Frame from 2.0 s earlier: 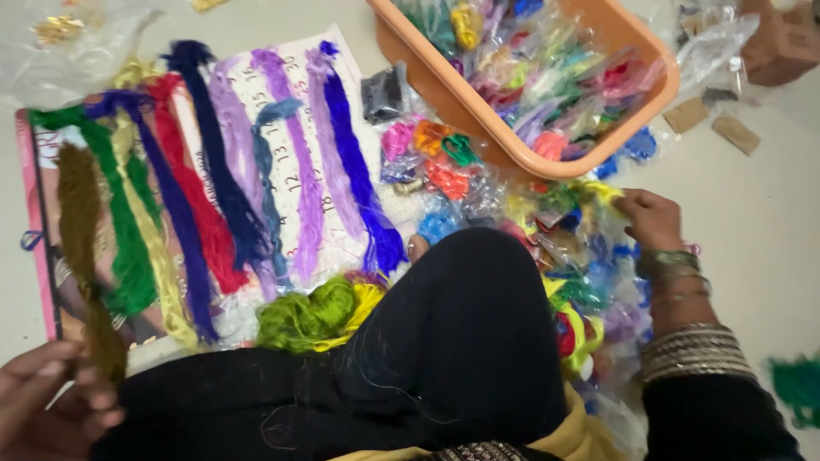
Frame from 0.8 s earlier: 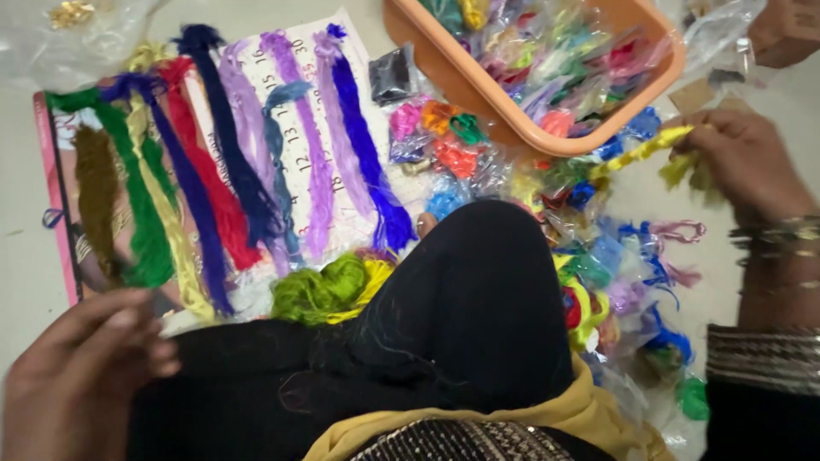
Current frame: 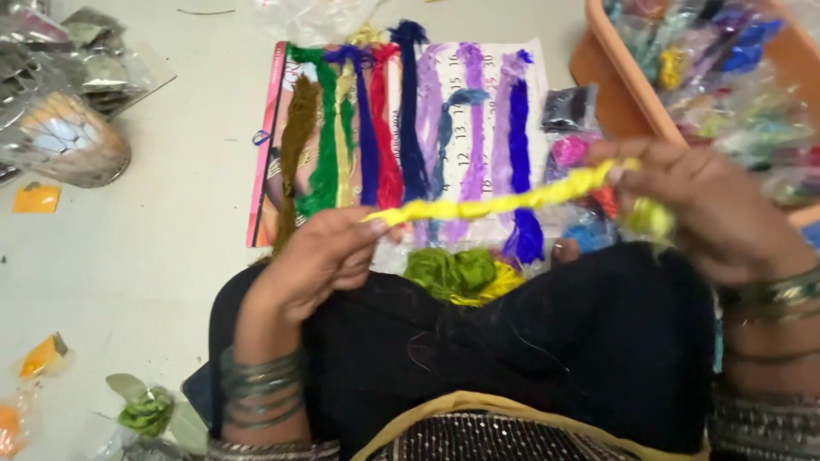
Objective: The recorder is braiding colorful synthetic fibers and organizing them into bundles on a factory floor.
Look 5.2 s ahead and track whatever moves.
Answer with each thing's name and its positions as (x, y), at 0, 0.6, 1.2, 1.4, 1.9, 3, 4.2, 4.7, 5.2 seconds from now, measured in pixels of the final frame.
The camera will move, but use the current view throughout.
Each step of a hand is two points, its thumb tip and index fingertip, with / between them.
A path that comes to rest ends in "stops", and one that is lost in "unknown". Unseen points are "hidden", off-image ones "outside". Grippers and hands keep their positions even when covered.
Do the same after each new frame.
twisted yellow thread skein: (512, 202) (312, 317) (299, 317) (311, 326) (319, 314) (321, 323) (365, 321) (433, 210) (371, 280)
left hand: (380, 225)/(395, 242) (187, 362)/(204, 372) (181, 378)/(197, 382) (174, 384)/(191, 391) (170, 398)/(181, 403) (257, 403)/(247, 375) (395, 327)/(390, 311) (439, 220)/(445, 214) (382, 225)/(395, 220)
right hand: (626, 170)/(607, 180) (473, 250)/(472, 249) (382, 310)/(372, 288) (409, 276)/(396, 278) (419, 279)/(410, 282) (394, 325)/(376, 291) (437, 305)/(428, 297) (469, 212)/(456, 194) (522, 152)/(511, 142)

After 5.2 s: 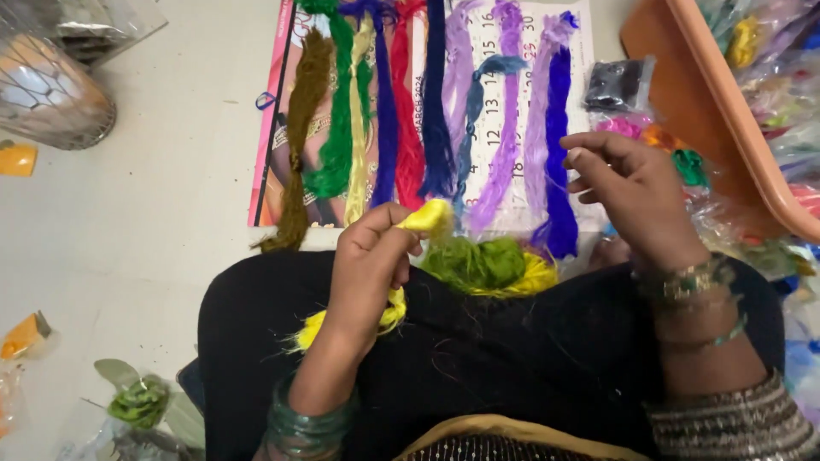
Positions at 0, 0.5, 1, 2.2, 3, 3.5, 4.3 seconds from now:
twisted yellow thread skein: (395, 297) (496, 431) (474, 415) stops
tangled lime-green thread bundle: (474, 262) (474, 262) (480, 260) (482, 200) (467, 201) (484, 202) (435, 214)
left hand: (409, 235)/(424, 230) outside/(518, 441) (445, 255)/(443, 198) (461, 196)/(478, 187) (431, 204)/(432, 164) (456, 209)/(456, 162) (418, 178)/(434, 152)
right hand: (577, 155)/(562, 141) (489, 230)/(485, 224) (496, 224)/(480, 223) (523, 146)/(492, 132) (498, 165)/(478, 135) (492, 182)/(465, 159) (432, 217)/(425, 153)

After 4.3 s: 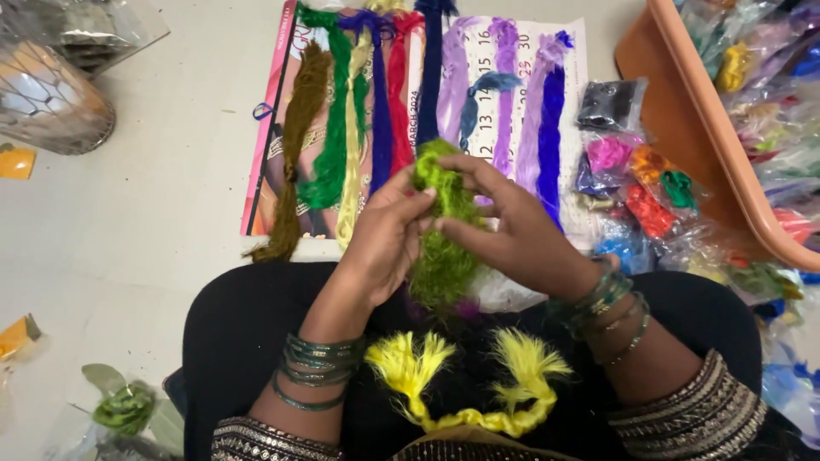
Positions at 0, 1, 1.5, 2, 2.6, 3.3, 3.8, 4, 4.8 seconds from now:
tangled lime-green thread bundle: (445, 224) (388, 178) (426, 198) (410, 220) (363, 179) (422, 172) (454, 210) (471, 206) (482, 197)
left hand: (429, 189)/(444, 165) (354, 150)/(345, 156) (312, 144)/(294, 145) (378, 157)/(356, 142) (347, 149)/(325, 142) (331, 145)/(322, 132) (410, 183)/(410, 158) (367, 172)/(360, 149) (412, 185)/(420, 198)
right hand: (441, 226)/(437, 165) (439, 206)/(439, 157) (516, 169)/(496, 169) (424, 213)/(406, 186) (503, 172)/(500, 135) (569, 155)/(552, 148) (470, 191)/(464, 158) (509, 160)/(476, 161) (530, 154)/(490, 170)

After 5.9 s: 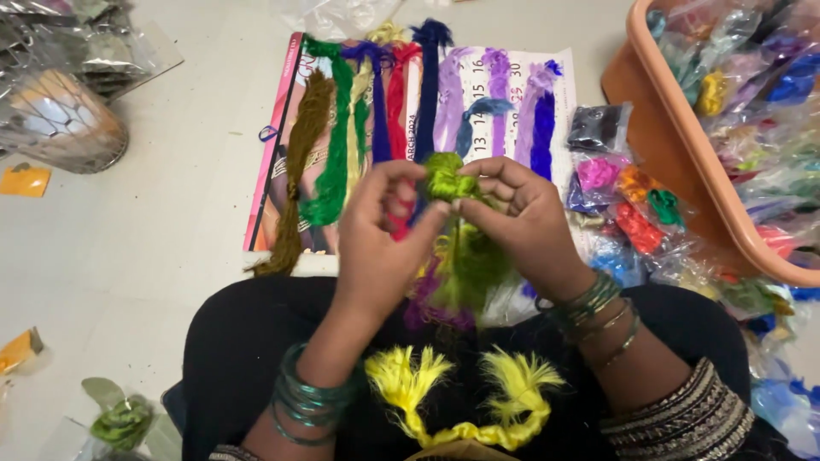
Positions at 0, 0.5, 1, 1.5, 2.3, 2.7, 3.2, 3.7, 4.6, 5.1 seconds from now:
tangled lime-green thread bundle: (461, 224) (460, 239) (434, 233) (461, 225) (458, 202) (469, 209) (448, 254) (436, 260) (449, 222) (455, 213)
left hand: (432, 204)/(416, 172) (436, 208)/(432, 196) (424, 201)/(417, 184) (405, 190)/(410, 169) (398, 200)/(406, 208) (450, 214)/(437, 175) (420, 216)/(424, 210) (417, 207)/(422, 214) (416, 193)/(421, 192) (421, 193)/(425, 185)
right hand: (463, 208)/(457, 180) (457, 216)/(446, 192) (485, 198)/(478, 179) (488, 186)/(465, 188) (492, 193)/(482, 199) (461, 209)/(464, 188) (441, 224)/(432, 206) (447, 228)/(438, 195) (491, 182)/(478, 181) (501, 167)/(483, 170)

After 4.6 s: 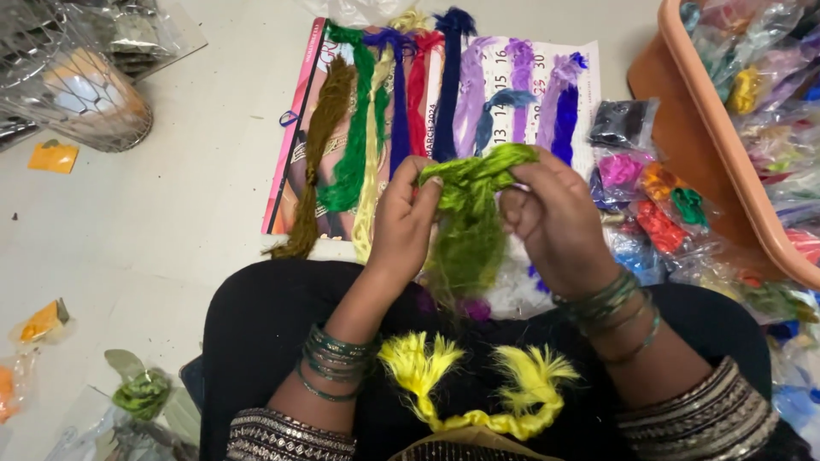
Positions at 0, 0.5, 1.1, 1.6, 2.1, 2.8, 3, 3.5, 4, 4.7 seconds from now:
tangled lime-green thread bundle: (470, 211) (477, 203) (460, 198) (463, 222) (496, 197) (510, 175) (511, 174) (519, 169) (491, 195) (481, 219)
left hand: (437, 182)/(442, 181) (443, 181)/(447, 174) (422, 177)/(434, 166) (439, 194)/(468, 182) (469, 220)/(478, 207) (498, 218)/(475, 177) (491, 201)/(485, 184) (509, 211)/(496, 192) (450, 191)/(465, 191) (467, 192)/(469, 210)
right hand: (516, 172)/(503, 170) (527, 157)/(508, 159) (525, 148)/(493, 136) (553, 90)/(514, 96) (642, 89)/(599, 83) (560, 113)/(521, 98) (551, 122)/(511, 107) (539, 128)/(505, 108) (541, 131)/(512, 120) (478, 151)/(457, 154)

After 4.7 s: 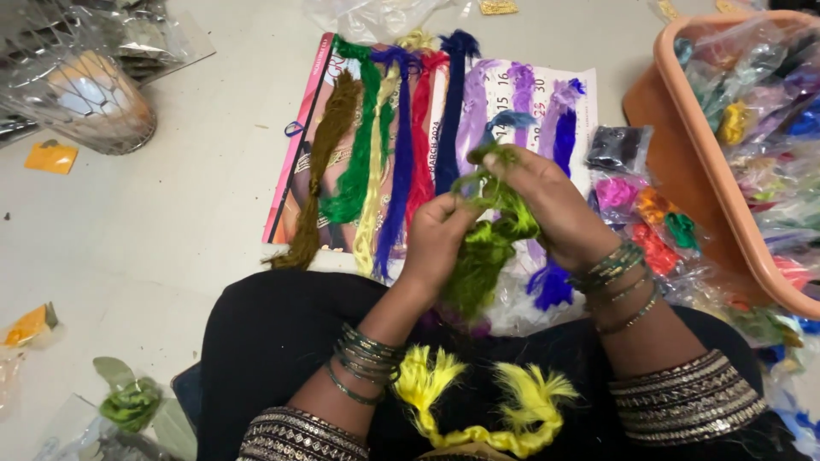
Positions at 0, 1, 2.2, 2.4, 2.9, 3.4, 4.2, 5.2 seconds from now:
tangled lime-green thread bundle: (489, 230) (481, 229) (483, 235) (481, 245) (447, 247) (454, 232) (447, 226) (465, 200)
left hand: (475, 205)/(477, 222) (476, 210)/(490, 212) (468, 220)/(483, 215) (480, 237)/(498, 227) (452, 213)/(462, 208) (431, 192)/(448, 191) (437, 196)/(447, 183) (438, 193)/(450, 192)
right hand: (490, 166)/(469, 168) (490, 174)/(474, 159) (525, 155)/(498, 148) (519, 174)/(502, 174) (472, 222)/(459, 183) (474, 208)/(461, 198) (472, 204)/(459, 186) (508, 166)/(484, 164)

